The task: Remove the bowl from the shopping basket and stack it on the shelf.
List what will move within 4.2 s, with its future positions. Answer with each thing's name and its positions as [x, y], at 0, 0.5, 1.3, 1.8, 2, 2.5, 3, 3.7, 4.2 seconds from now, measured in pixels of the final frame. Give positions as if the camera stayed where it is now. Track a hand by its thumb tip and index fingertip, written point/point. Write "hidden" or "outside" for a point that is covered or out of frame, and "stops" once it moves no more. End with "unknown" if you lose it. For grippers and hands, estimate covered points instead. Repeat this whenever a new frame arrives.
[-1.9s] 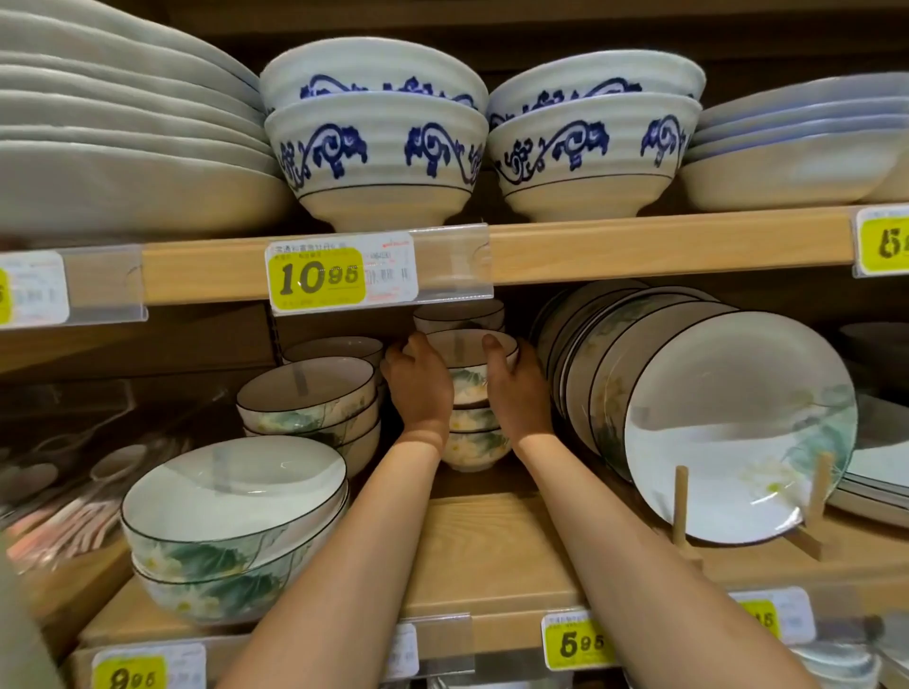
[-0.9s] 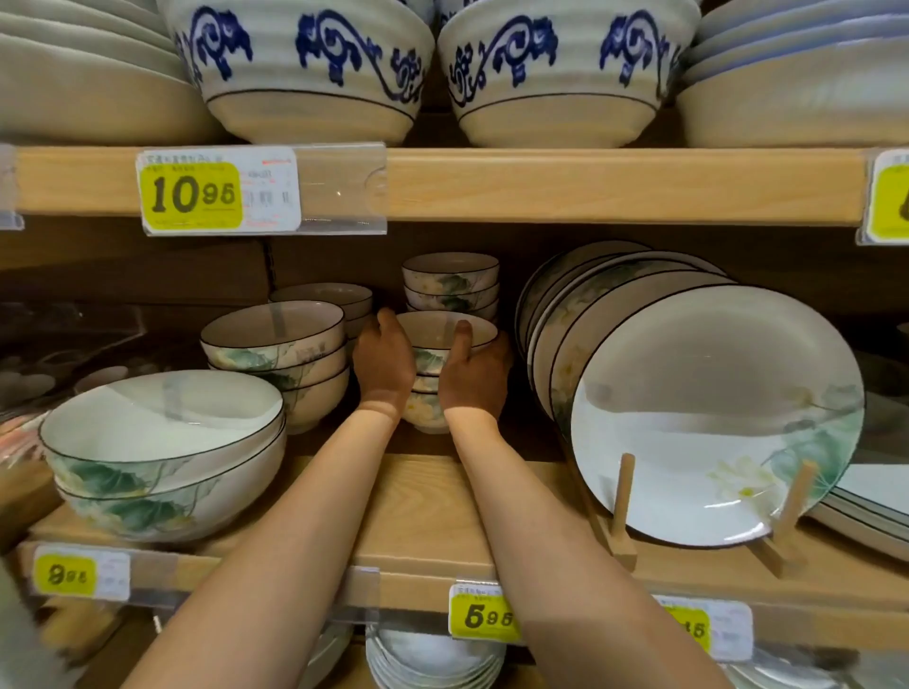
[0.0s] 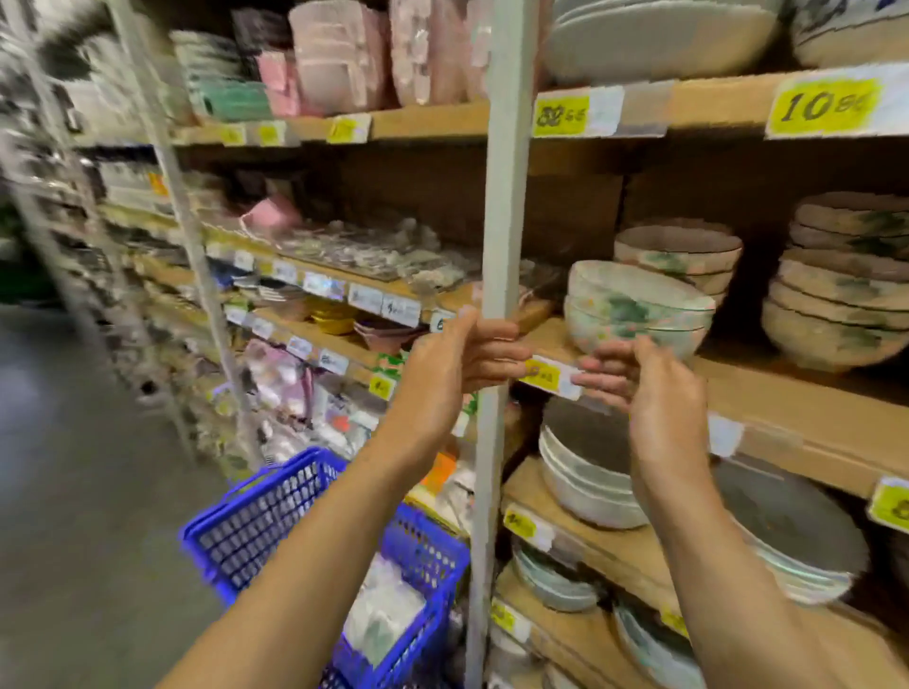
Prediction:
small white bowl with green lotus pattern: hidden [331, 587] [331, 587] [328, 587] [324, 576] [316, 503] [354, 437] [666, 469] [843, 392]
left hand: [464, 311]/[517, 338] [215, 463]/[251, 480] [282, 551]/[297, 561] [314, 591]/[320, 603] [304, 576]/[304, 590] [281, 503]/[289, 493] [309, 430]/[329, 409] [605, 417]/[642, 379] [770, 362]/[772, 325]
right hand: [635, 338]/[595, 350] [370, 494]/[350, 504] [339, 523]/[343, 540] [338, 548]/[351, 547] [343, 546]/[355, 536] [343, 486]/[333, 487] [375, 428]/[374, 396] [730, 501]/[725, 426] outside

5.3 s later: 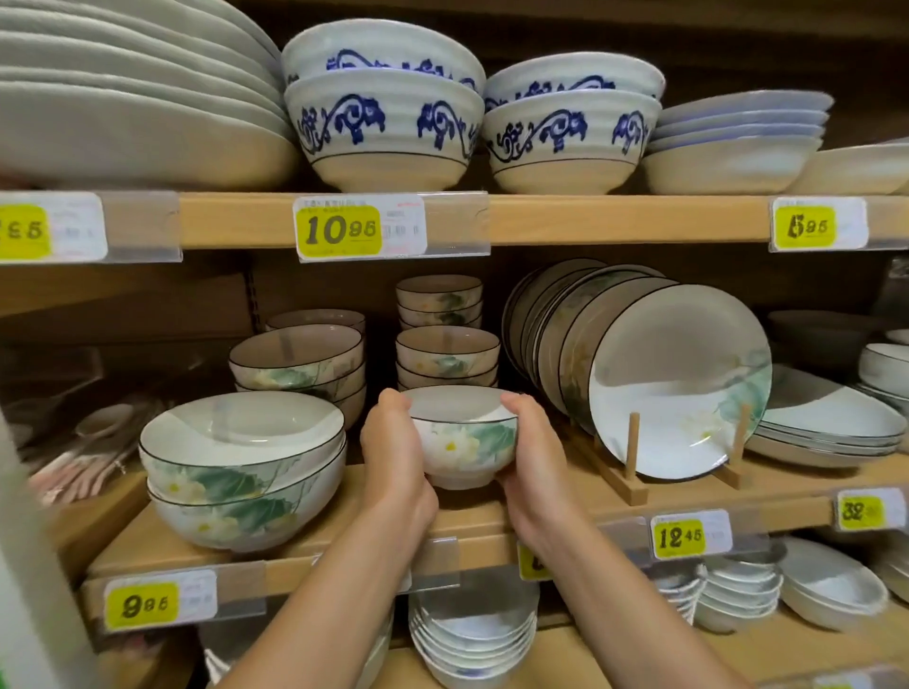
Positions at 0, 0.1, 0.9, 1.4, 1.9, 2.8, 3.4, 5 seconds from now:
small white bowl with green lotus pattern: [462, 435] [463, 429] [453, 322] [447, 334] stops
left hand: [410, 404]/[425, 398] [408, 388]/[410, 387] [400, 300]/[409, 295] [388, 322]/[404, 320] [383, 321]/[396, 323] [376, 436]/[412, 428] unknown
right hand: [498, 402]/[479, 401] [506, 391]/[479, 390] [495, 297]/[471, 297] [501, 302]/[480, 308] [498, 307]/[473, 316] [468, 404]/[448, 398] outside outside

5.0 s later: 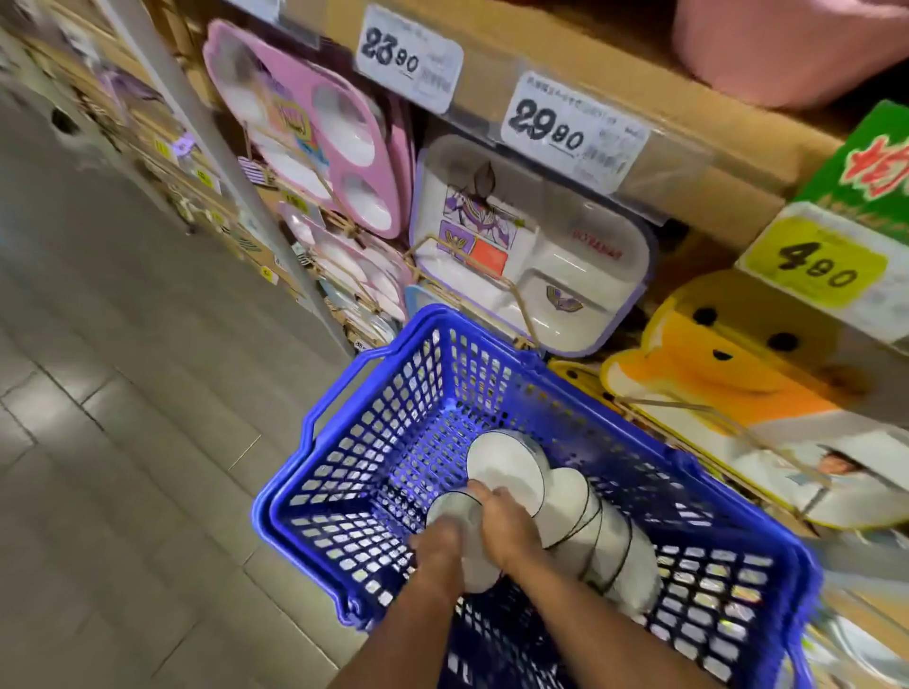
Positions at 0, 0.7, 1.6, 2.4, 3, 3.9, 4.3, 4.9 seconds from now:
small white bowl with green lotus pattern: [463, 540] [512, 443] hidden hidden hidden hidden hidden hidden
left hand: [458, 523]/[453, 537] [441, 421]/[442, 364] unknown
right hand: [488, 509]/[469, 484] [566, 422]/[545, 362] unknown

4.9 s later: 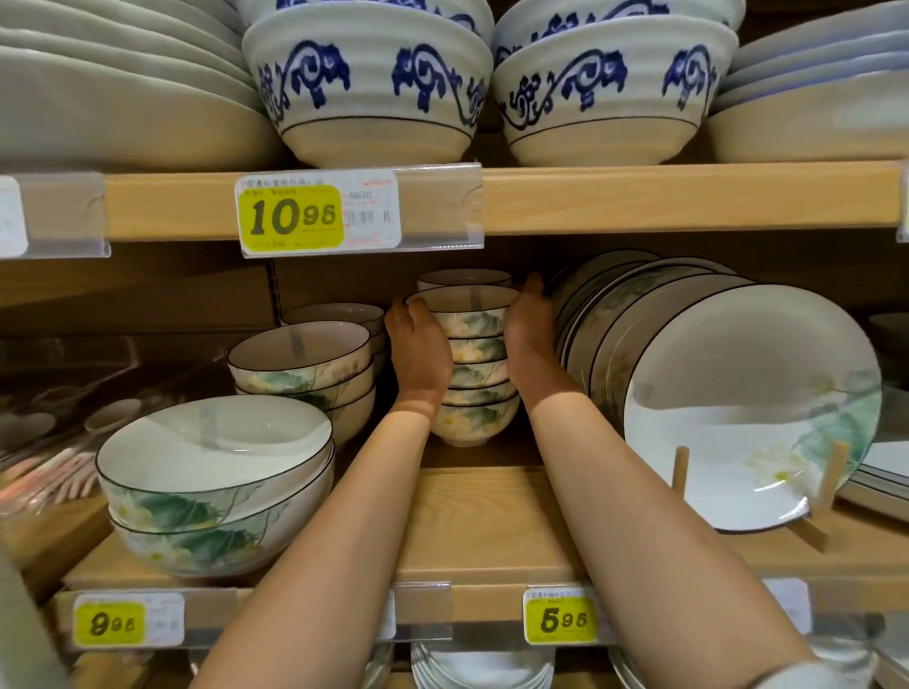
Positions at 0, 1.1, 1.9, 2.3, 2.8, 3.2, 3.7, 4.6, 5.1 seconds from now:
left hand: [411, 325]/[408, 308] [238, 545]/[307, 526] unknown
right hand: [533, 274]/[506, 291] [440, 494]/[409, 503] outside outside outside outside outside outside outside

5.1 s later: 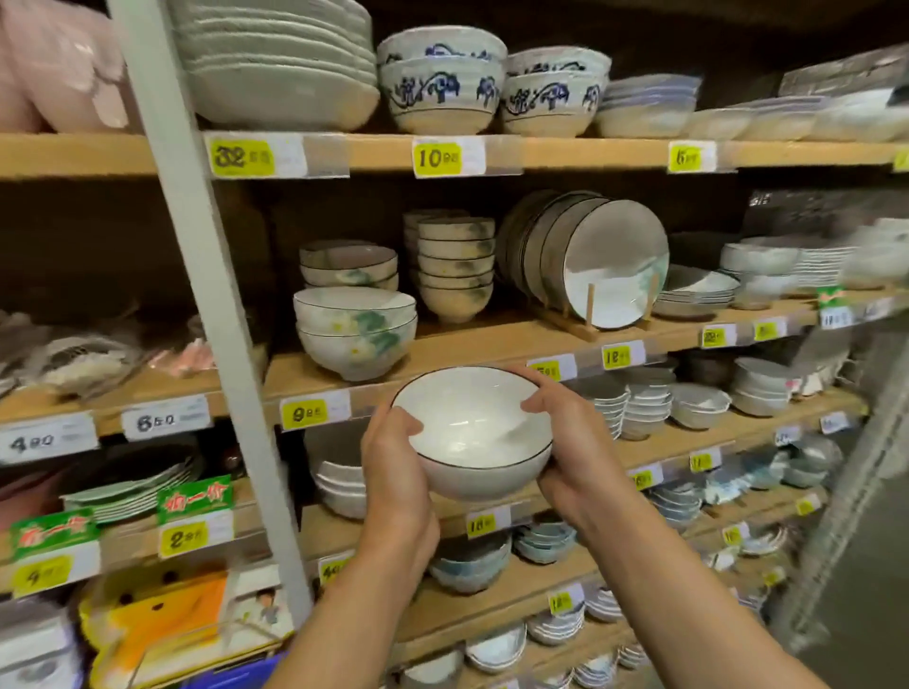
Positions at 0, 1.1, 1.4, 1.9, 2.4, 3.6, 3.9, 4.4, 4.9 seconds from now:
small white bowl with green lotus pattern: [473, 430] [501, 317] [496, 317] [484, 319] [479, 320] hidden hidden hidden hidden
left hand: [420, 425]/[438, 396] [474, 305]/[474, 288] [463, 297]/[479, 290] [442, 308]/[466, 301] [440, 307]/[456, 303] outside/[154, 668] outside outside outside
right hand: [522, 413]/[495, 370] [535, 302]/[512, 282] [527, 303]/[500, 285] [511, 304]/[504, 285] [507, 302]/[497, 296] [329, 519]/[315, 527] outside outside outside

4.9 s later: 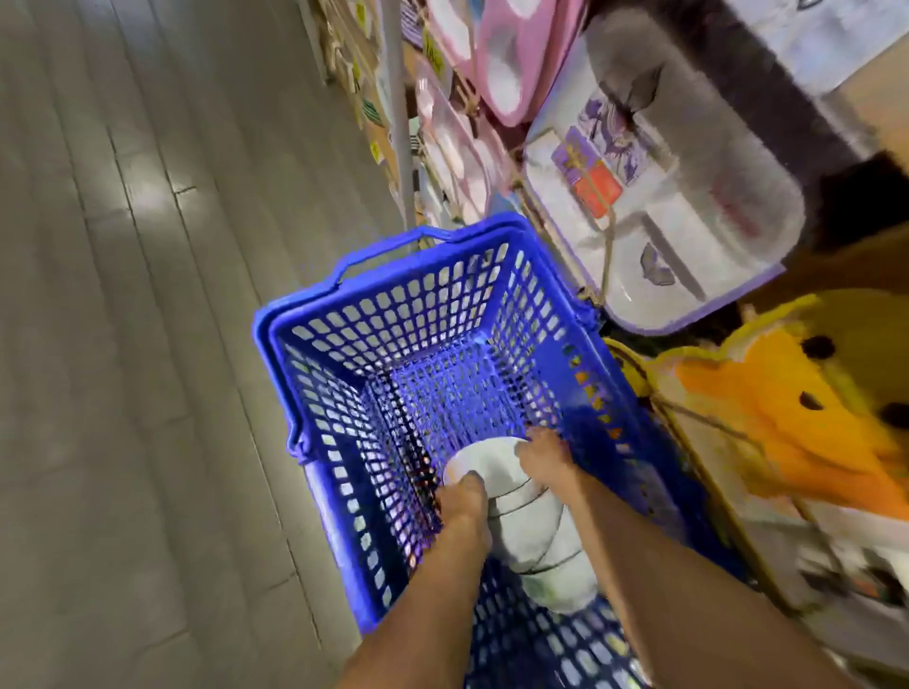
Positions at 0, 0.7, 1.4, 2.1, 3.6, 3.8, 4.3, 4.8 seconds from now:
small white bowl with green lotus pattern: [491, 473] [485, 411] hidden hidden hidden hidden hidden hidden
left hand: [480, 483]/[464, 490] [436, 438]/[436, 394] unknown
right hand: [524, 445]/[526, 442] [550, 393]/[543, 398] unknown

